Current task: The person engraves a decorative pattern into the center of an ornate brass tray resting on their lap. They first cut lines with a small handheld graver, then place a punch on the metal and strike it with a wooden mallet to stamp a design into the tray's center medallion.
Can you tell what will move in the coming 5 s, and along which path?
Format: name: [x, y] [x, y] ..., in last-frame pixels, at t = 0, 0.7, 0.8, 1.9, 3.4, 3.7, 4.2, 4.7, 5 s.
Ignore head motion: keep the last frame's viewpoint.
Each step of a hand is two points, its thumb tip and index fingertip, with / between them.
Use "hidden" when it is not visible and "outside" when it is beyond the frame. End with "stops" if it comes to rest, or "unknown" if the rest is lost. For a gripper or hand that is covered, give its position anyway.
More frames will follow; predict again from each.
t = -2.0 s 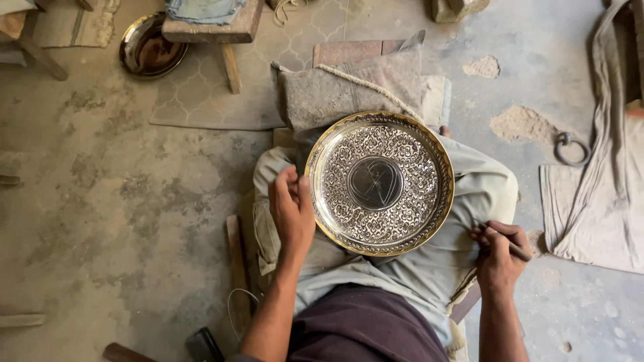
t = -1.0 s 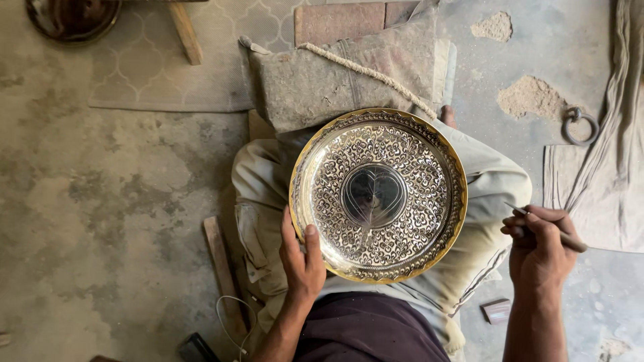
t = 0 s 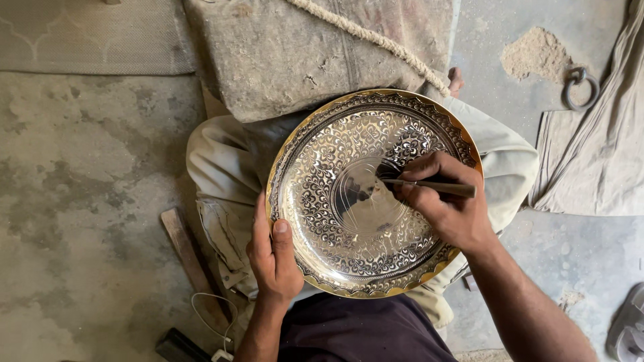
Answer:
wooden-handled graver: [431, 186] [438, 223] [438, 225] [430, 232] [414, 244] [424, 236] [431, 211] [415, 227] [416, 226]
left hand: [279, 224]/[267, 190] [291, 248]/[271, 217] [290, 248]/[270, 216] unknown
right hand: [415, 188]/[410, 181] [424, 214]/[425, 206] [424, 215]/[426, 207] [414, 224]/[416, 216] [397, 239]/[397, 233] [411, 234]/[409, 226] [411, 213]/[415, 200] [399, 228]/[399, 216] [401, 227]/[402, 218]

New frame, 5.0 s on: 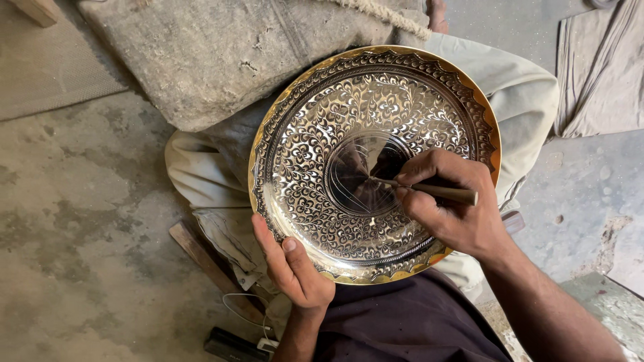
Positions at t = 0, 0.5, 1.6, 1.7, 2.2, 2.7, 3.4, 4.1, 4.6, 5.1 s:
wooden-handled graver: [426, 189] [429, 183] [431, 184] [443, 176] [451, 169] [450, 169] [397, 150] [392, 165] [389, 165] [394, 174]
right hand: [408, 195]/[409, 184] [408, 184]/[408, 176] [414, 186]/[413, 177] [421, 177]/[424, 166] [437, 167]/[434, 157] [434, 168]/[430, 156] [379, 158]/[376, 156] [374, 169]/[370, 163] [366, 173]/[364, 164] [376, 175]/[371, 171]

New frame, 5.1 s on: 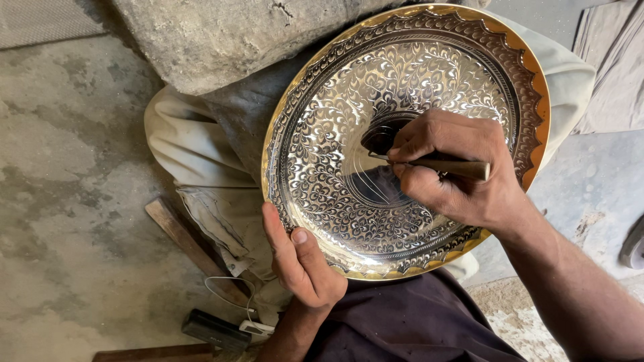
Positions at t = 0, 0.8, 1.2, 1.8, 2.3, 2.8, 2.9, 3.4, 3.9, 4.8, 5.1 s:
ornate engraved brass tray: [401, 149] [402, 150] [401, 152] [399, 151] [398, 153] [394, 152] [394, 151] [383, 154] [383, 158] [385, 159] [388, 160]
wooden-handled graver: [432, 165] [438, 183] [442, 193] [450, 207] [450, 215] [482, 190] [497, 186] [466, 174] [464, 180] [459, 194] [457, 198]
left hand: [296, 235]/[266, 203] [298, 238]/[265, 206] [297, 238]/[264, 206] [297, 238]/[264, 204] [297, 238]/[264, 204] [278, 224]/[237, 189] [264, 205]/[213, 169] [275, 219]/[239, 182] [273, 222]/[238, 186] [274, 224]/[233, 192] [274, 225]/[234, 193]
right hand: [409, 164]/[403, 159] [414, 184]/[411, 176] [420, 191]/[416, 184] [424, 207]/[423, 197] [426, 214]/[424, 207] [463, 184]/[453, 174] [477, 178]/[470, 168] [447, 168]/[449, 160] [448, 176]/[448, 166] [440, 192]/[439, 187] [437, 197]/[439, 192]

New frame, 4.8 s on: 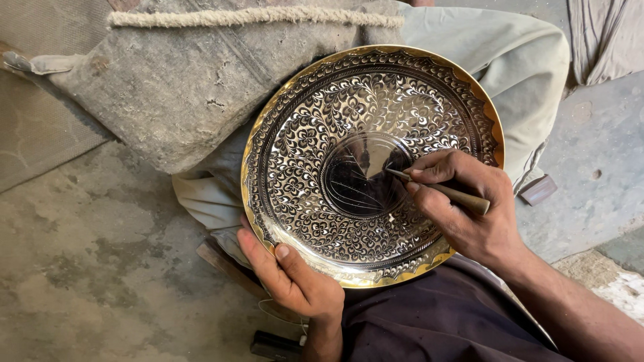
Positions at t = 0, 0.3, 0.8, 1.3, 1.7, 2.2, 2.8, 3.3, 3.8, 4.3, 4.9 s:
wooden-handled graver: [440, 189] [439, 193] [438, 200] [437, 207] [437, 213] [434, 220] [437, 221] [443, 198] [442, 172] [443, 179] [439, 189]
right hand: [420, 191]/[421, 186] [419, 196]/[422, 191] [417, 205]/[417, 194] [414, 210]/[416, 201] [416, 218]/[421, 207] [415, 229]/[418, 216] [414, 227]/[421, 216] [419, 203]/[420, 195] [424, 171]/[427, 160] [421, 178]/[423, 169] [417, 189]/[424, 182]

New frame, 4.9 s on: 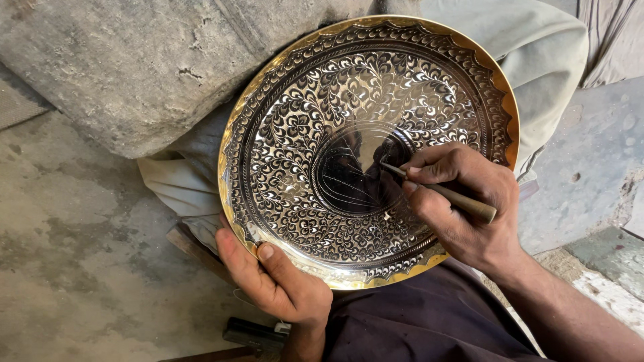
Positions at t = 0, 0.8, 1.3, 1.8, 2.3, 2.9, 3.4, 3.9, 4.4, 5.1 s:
wooden-handled graver: [440, 190] [436, 204] [433, 207] [449, 173] [381, 155] [388, 154] [405, 163] [420, 169] [439, 177] [606, 44]
left hand: [267, 250]/[224, 233] [268, 250]/[223, 231] [267, 249]/[221, 229] [264, 244]/[217, 224] [263, 239]/[221, 215] [265, 241]/[225, 221] stops
right hand: [416, 188]/[423, 180] [408, 203]/[413, 196] [407, 208]/[411, 200] [429, 185]/[426, 180] [357, 173]/[351, 162] [366, 167]/[367, 164] [381, 171]/[385, 166] [395, 175]/[397, 174] [410, 183]/[410, 183] [600, 80]/[588, 83]

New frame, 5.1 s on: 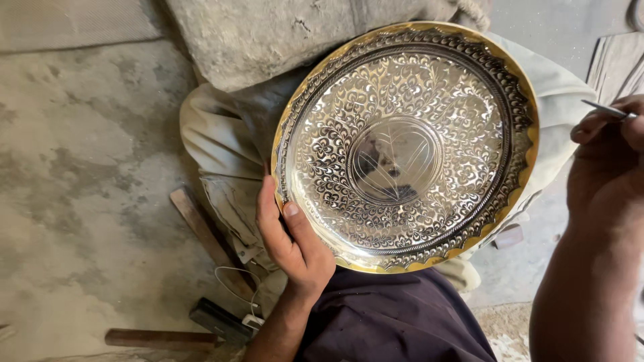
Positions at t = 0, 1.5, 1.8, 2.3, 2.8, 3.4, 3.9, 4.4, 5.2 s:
ornate engraved brass tray: [401, 153] [392, 159] [383, 160] stops
wooden-handled graver: [616, 113] [504, 202] [511, 179] [523, 26] outside [576, 63] [590, 95] [552, 101] [462, 189]
thick off-white rope: hidden outside outside outside outside [345, 63] [357, 82] [352, 90] [357, 89]
left hand: [292, 210]/[269, 180] [230, 74]/[178, 13] [270, 59]/[265, 36] outside outside outside outside [202, 188]/[186, 170] [433, 250]/[421, 196]
right hand: [606, 141]/[596, 141] [490, 180]/[495, 168] [496, 154]/[516, 138] outside outside [486, 52]/[552, 41] [537, 66]/[560, 63] [505, 84]/[518, 89] [448, 207]/[461, 178]

